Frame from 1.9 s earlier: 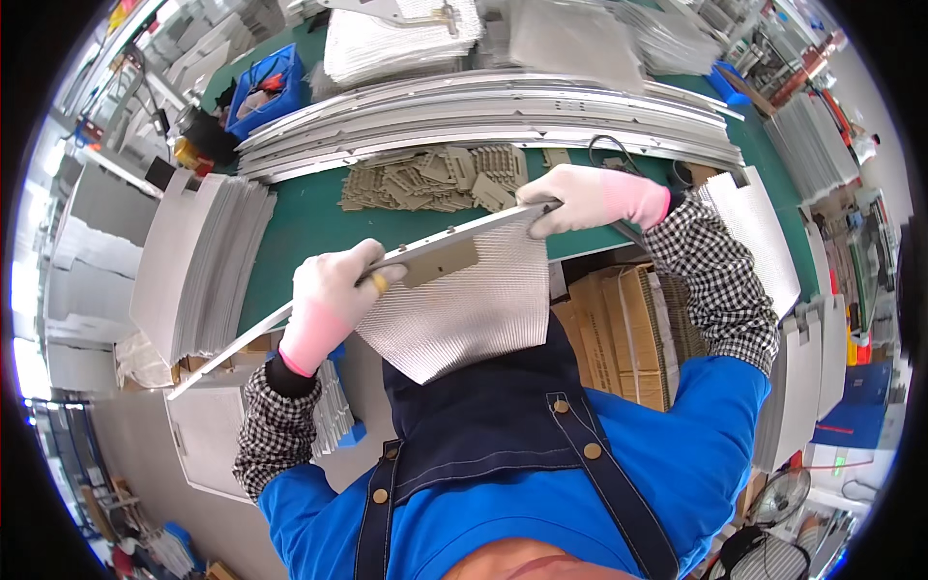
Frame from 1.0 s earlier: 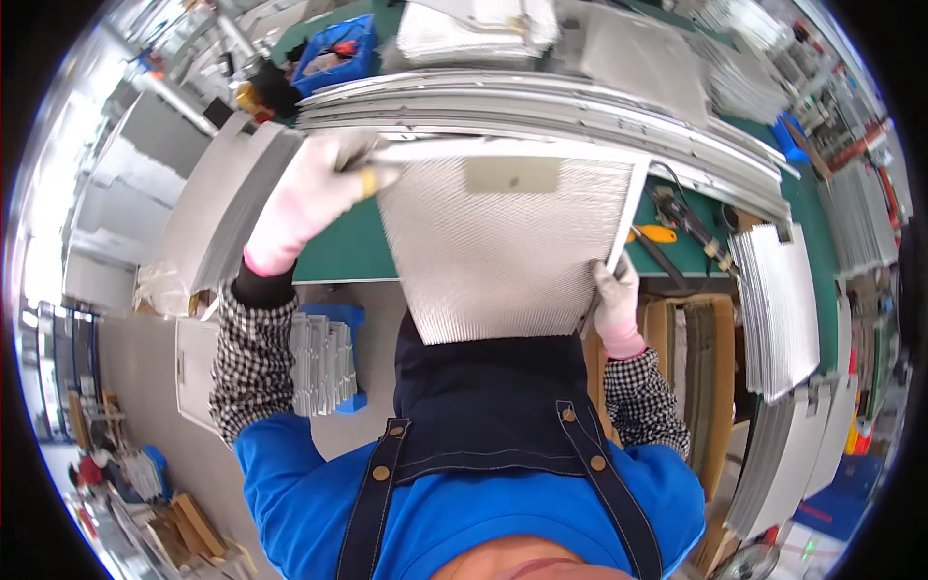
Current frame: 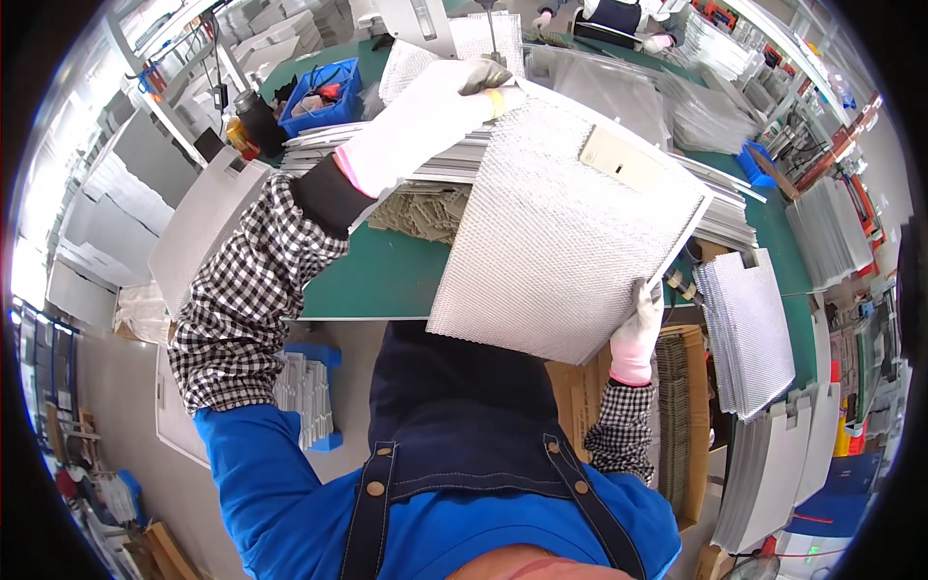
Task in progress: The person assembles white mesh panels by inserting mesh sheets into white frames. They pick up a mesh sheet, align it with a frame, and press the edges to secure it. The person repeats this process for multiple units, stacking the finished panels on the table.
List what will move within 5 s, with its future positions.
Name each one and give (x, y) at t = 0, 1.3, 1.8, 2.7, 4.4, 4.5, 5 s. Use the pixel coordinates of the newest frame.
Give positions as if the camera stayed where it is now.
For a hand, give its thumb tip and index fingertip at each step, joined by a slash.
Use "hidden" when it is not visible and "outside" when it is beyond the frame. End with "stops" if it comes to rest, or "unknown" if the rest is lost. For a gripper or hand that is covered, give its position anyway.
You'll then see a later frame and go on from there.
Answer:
mesh filter panel with white frame: (558, 225) (483, 257) (477, 246) (471, 254) (479, 226) (440, 244) (434, 343)
left hand: (520, 99)/(513, 87) (376, 197)/(384, 196) (377, 190)/(381, 191) (365, 183)/(381, 181) (386, 186)/(394, 178) (378, 171)/(393, 171) (431, 264)/(434, 261)
right hand: (644, 284)/(640, 260) (590, 268)/(580, 256) (581, 275)/(576, 258) (572, 278)/(567, 258) (576, 268)/(573, 250) (546, 281)/(540, 265) (568, 393)/(556, 388)

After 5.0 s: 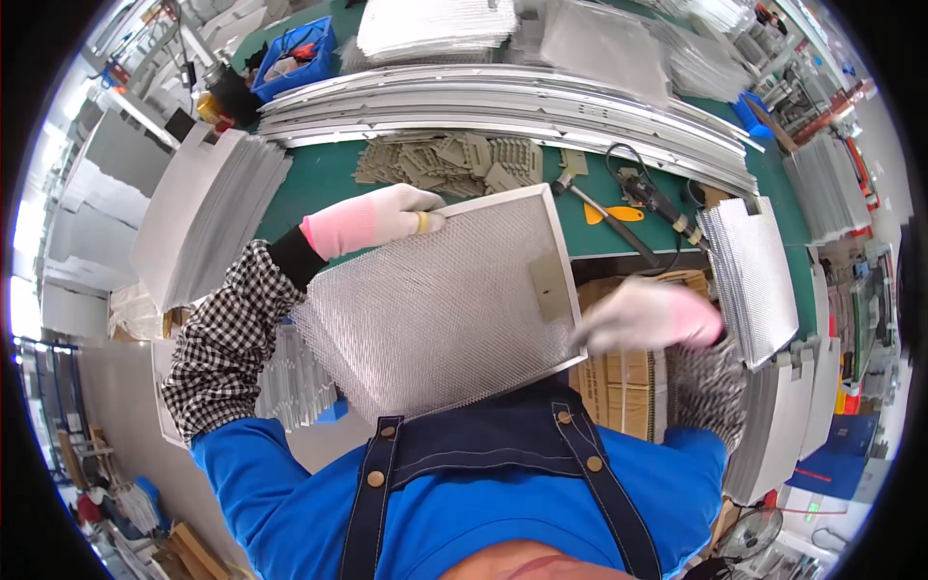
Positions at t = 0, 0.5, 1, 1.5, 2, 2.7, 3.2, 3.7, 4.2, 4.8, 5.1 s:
mesh filter panel with white frame: (450, 304) (452, 310) (459, 312) (465, 313) (469, 317) (474, 310) (466, 313) (475, 313) (471, 308) (472, 317) (468, 309)
left hand: (441, 222)/(440, 216) (434, 235)/(429, 227) (447, 239)/(435, 231) (445, 243)/(441, 231) (455, 253)/(443, 251) (398, 250)/(395, 237) (420, 248)/(409, 249) (406, 248)/(401, 247) (384, 254)/(378, 256) (388, 251)/(386, 248) (363, 257)/(361, 258)
right hand: (594, 349)/(579, 343) (503, 222)/(514, 207) (488, 237)/(490, 221) (501, 232)/(514, 214) (485, 239)/(499, 235) (431, 240)/(442, 234) (426, 249)/(444, 243) (461, 238)/(467, 231) (417, 253)/(429, 236) (412, 248)/(416, 248) (496, 209)/(494, 197)

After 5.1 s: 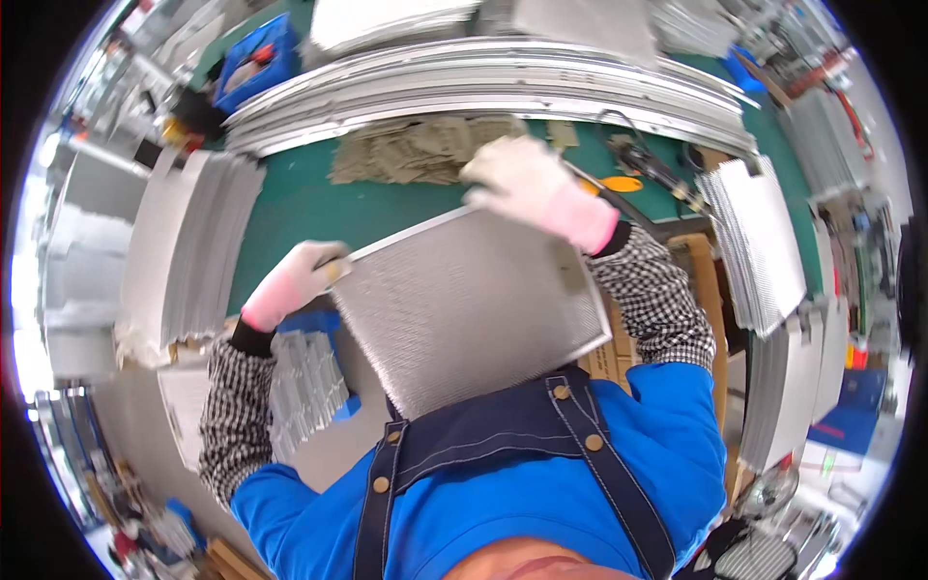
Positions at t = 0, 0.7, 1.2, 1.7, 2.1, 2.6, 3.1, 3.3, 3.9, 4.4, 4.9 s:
yellow plastic scraper: (613, 184) (611, 183) (358, 292) (570, 184) (416, 271) (375, 274) (582, 184) (601, 157) (512, 208) (493, 218) (533, 197)
left hand: (350, 266)/(349, 265) (347, 263)/(351, 263) (354, 266)/(358, 257) (342, 280)/(342, 275) (343, 279)/(355, 258) (343, 277)/(351, 265) (332, 290)/(342, 283) (339, 278)/(349, 266) (340, 284)/(344, 278) (348, 288)/(355, 281) (355, 275)/(360, 273)
right hand: (484, 197)/(480, 183) (622, 196)/(621, 180) (406, 279)/(379, 265) (602, 194)/(574, 173) (458, 261)/(435, 251) (416, 266)/(393, 250) (615, 197)/(587, 175) (607, 166)/(599, 147) (536, 214)/(524, 200) (526, 221)/(511, 212) (554, 150)/(553, 138)

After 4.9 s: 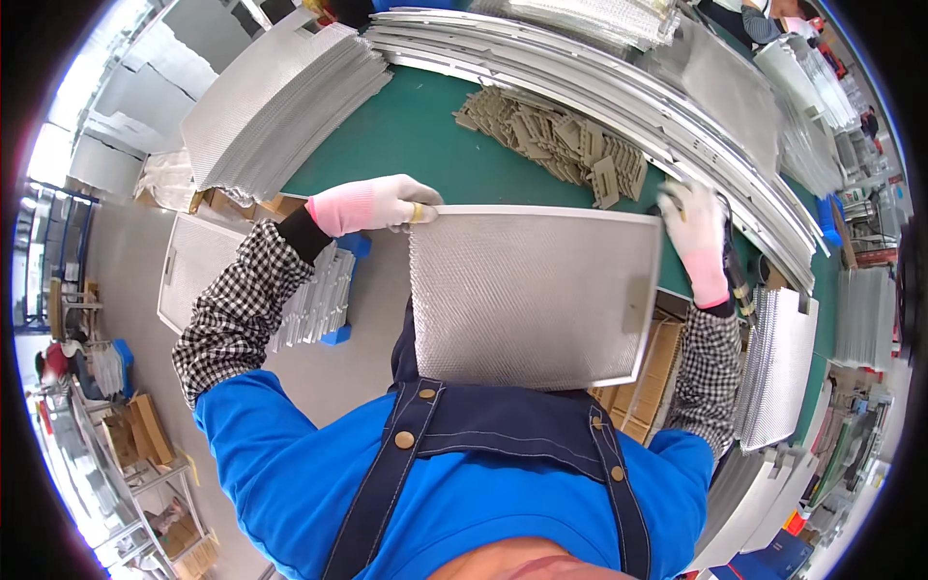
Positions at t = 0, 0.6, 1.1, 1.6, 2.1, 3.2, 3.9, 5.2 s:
mesh filter panel with white frame: (529, 297) (506, 266) (542, 145) (552, 271) (511, 280) (496, 286) (506, 283) (482, 284)
yellow plastic scraper: (640, 231) (695, 234) (695, 234) (695, 234) (695, 234) (695, 234) (689, 225) (539, 224)
left hand: (432, 214)/(434, 215) (396, 215)/(395, 212) (341, 170)/(354, 166) (447, 355)/(449, 343) (464, 186)/(465, 174) (519, 206)/(522, 197) (567, 235)/(553, 212) (534, 212)/(520, 202)
right hand: (665, 199)/(668, 188) (580, 281)/(588, 281) (644, 228)/(638, 203) (603, 221)/(595, 204) (579, 224)/(572, 215) (540, 212)/(539, 208) (682, 239)/(693, 240) (563, 242)/(543, 221)

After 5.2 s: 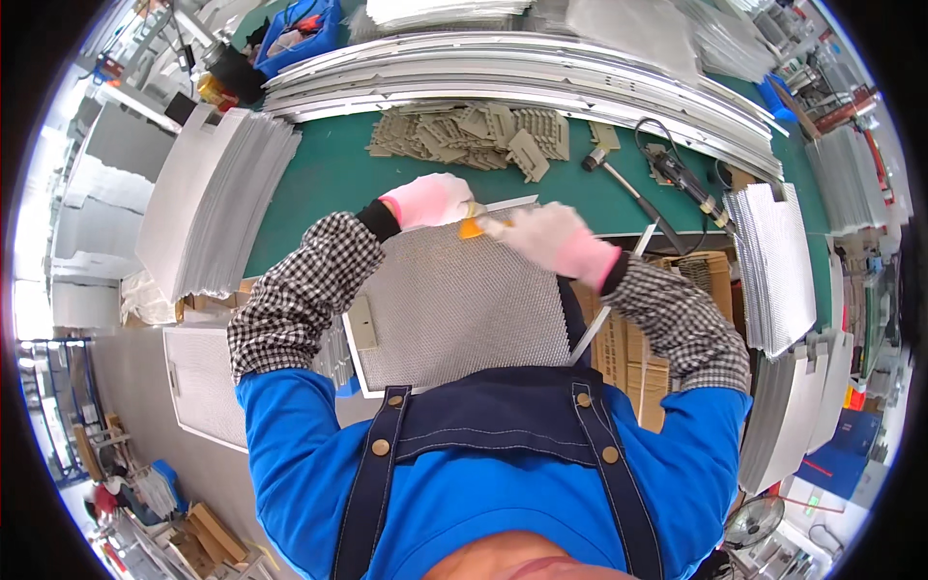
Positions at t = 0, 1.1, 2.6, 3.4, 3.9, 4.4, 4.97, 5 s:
mesh filter panel with white frame: (457, 297) (412, 228) (478, 261) (505, 264) (506, 269) (492, 264) (479, 266) (480, 260)
yellow plastic scraper: (477, 226) (624, 175) stops
left hand: (479, 216)/(465, 212) (278, 216)/(290, 213) (445, 197)/(440, 173) (476, 199)/(461, 159) (461, 228)/(458, 197) (417, 206)/(412, 178) (413, 168)/(432, 163) (417, 150)/(436, 147)
right hand: (513, 233)/(487, 221) (545, 231)/(560, 199) (534, 174)/(520, 158) (507, 197)/(503, 181) (538, 216)/(513, 196) (478, 201)/(466, 170) (479, 231)/(463, 162) (481, 222)/(470, 149)

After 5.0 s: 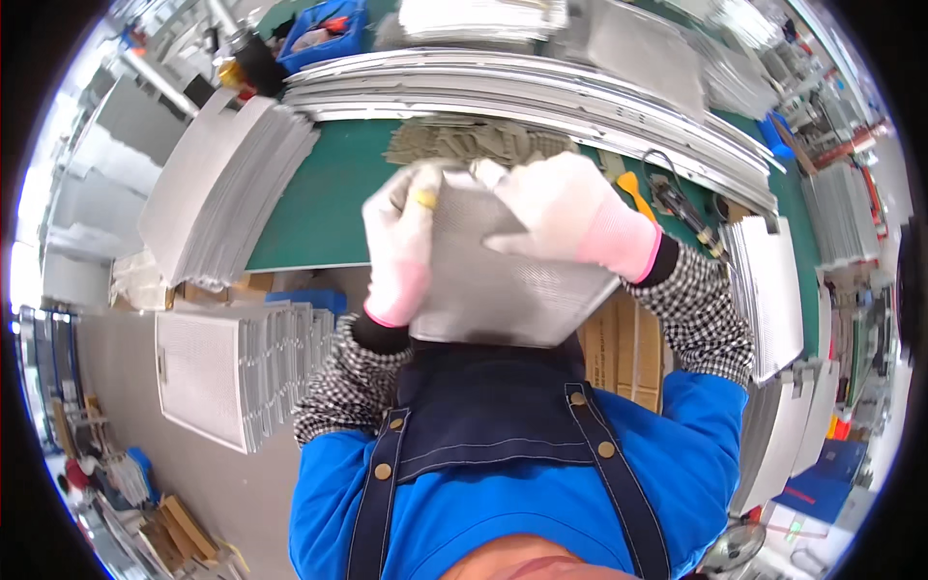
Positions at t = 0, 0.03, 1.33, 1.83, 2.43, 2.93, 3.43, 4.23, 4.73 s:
mesh filter panel with white frame: (493, 268) (496, 262) (368, 149) (365, 145) (365, 154) (352, 140) (354, 144) stops
small mallet with black handle: hidden hidden (531, 86) (565, 84) (566, 105) (624, 189) (624, 189) (624, 189) hidden
gray hanging rivet gun: outside outside outside outside outside outside outside outside (580, 27)
left hand: (438, 168)/(455, 165) (446, 150)/(462, 150) (536, 137)/(506, 104) (532, 137)/(499, 108) (525, 136)/(494, 116) (519, 119)/(491, 107) (518, 126)/(497, 94) (519, 133)/(510, 99) (516, 150)/(509, 125)
right hand: (494, 235)/(484, 168) (499, 226)/(493, 155) (570, 111)/(557, 86) (592, 108)/(581, 80) (572, 135)/(564, 115) (610, 23)/(609, 3) unknown

